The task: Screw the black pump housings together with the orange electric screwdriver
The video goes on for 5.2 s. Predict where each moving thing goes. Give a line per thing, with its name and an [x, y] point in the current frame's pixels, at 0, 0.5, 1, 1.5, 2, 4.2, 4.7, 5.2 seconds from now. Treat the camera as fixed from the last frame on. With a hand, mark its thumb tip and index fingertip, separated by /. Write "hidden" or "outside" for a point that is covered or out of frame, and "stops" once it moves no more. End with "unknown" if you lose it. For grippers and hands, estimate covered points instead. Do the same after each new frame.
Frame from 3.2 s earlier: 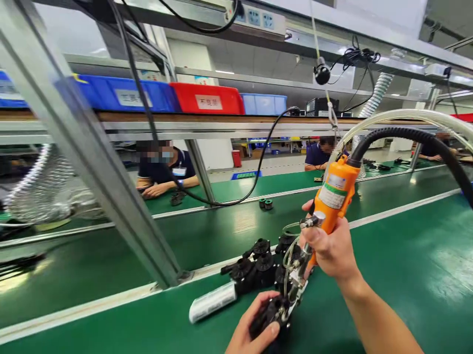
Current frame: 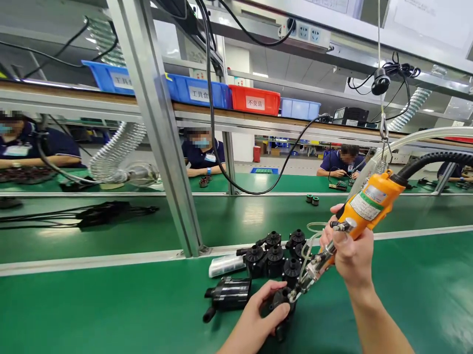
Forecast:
orange electric screwdriver: [362, 211] [328, 212] [330, 214] [366, 214] [348, 216] hidden hidden [387, 240]
black pump housing: [281, 310] [276, 308] [277, 313] [285, 326] [284, 324] [293, 303] stops
left hand: [288, 307]/[287, 291] [290, 308]/[289, 296] [288, 319]/[285, 295] outside/[303, 300] outside/[306, 303] [151, 257]/[146, 246] unknown
right hand: [327, 227]/[335, 211] [297, 233]/[311, 224] [299, 233]/[313, 221] [334, 239]/[338, 215] [318, 237]/[323, 216] unknown

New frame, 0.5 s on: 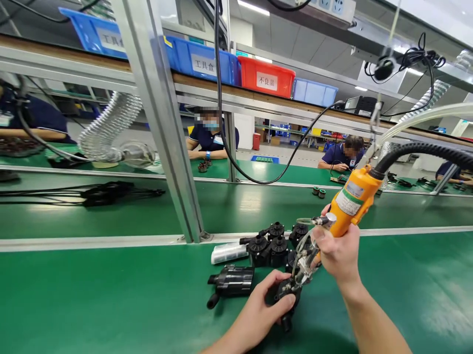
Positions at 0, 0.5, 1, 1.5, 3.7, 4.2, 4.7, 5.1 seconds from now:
orange electric screwdriver: [346, 208] [347, 211] [393, 215] [370, 214] hidden hidden [412, 243] [395, 215]
black pump housing: [286, 301] [287, 306] [299, 321] [299, 320] [316, 303] stops
black pump housing: hidden hidden hidden hidden outside outside [190, 346] [283, 313]
left hand: [295, 299]/[292, 287] [292, 309]/[288, 286] outside/[306, 291] outside/[309, 294] [152, 241]/[147, 229] unknown
right hand: [312, 228]/[325, 219] [315, 227]/[327, 216] [360, 238]/[356, 212] [339, 234]/[339, 212] unknown

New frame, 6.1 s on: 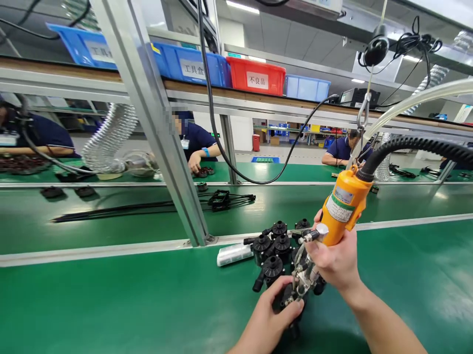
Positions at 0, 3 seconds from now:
orange electric screwdriver: [338, 211] [404, 198]
black pump housing: [290, 305] [301, 302]
right hand: [298, 244]/[315, 225] [362, 215]/[368, 201]

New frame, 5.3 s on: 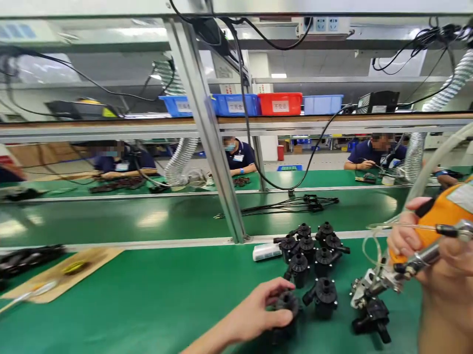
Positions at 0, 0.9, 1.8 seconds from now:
orange electric screwdriver: hidden [397, 203] [352, 209]
black pump housing: [285, 315] [320, 296] [319, 295]
left hand: [288, 320]/[291, 290] [331, 294]/[325, 283] [329, 294]/[325, 280]

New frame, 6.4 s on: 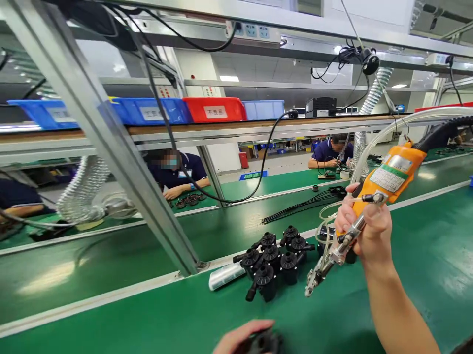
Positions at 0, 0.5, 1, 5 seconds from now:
orange electric screwdriver: [383, 187] [332, 197] [307, 207] [348, 203]
black pump housing: outside [294, 303] [294, 303] hidden
right hand: [360, 203]/[351, 192] [304, 222]/[312, 206] [279, 233]/[294, 222] [321, 228]/[324, 208]

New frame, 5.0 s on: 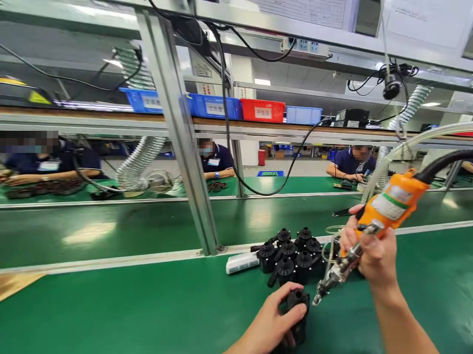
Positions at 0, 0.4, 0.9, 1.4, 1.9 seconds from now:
orange electric screwdriver: [384, 211] [366, 211] [345, 211] [332, 216] [393, 207]
left hand: [308, 308]/[303, 295] [309, 306]/[304, 293] [309, 309]/[306, 292] [309, 304]/[306, 294] outside/[309, 293]

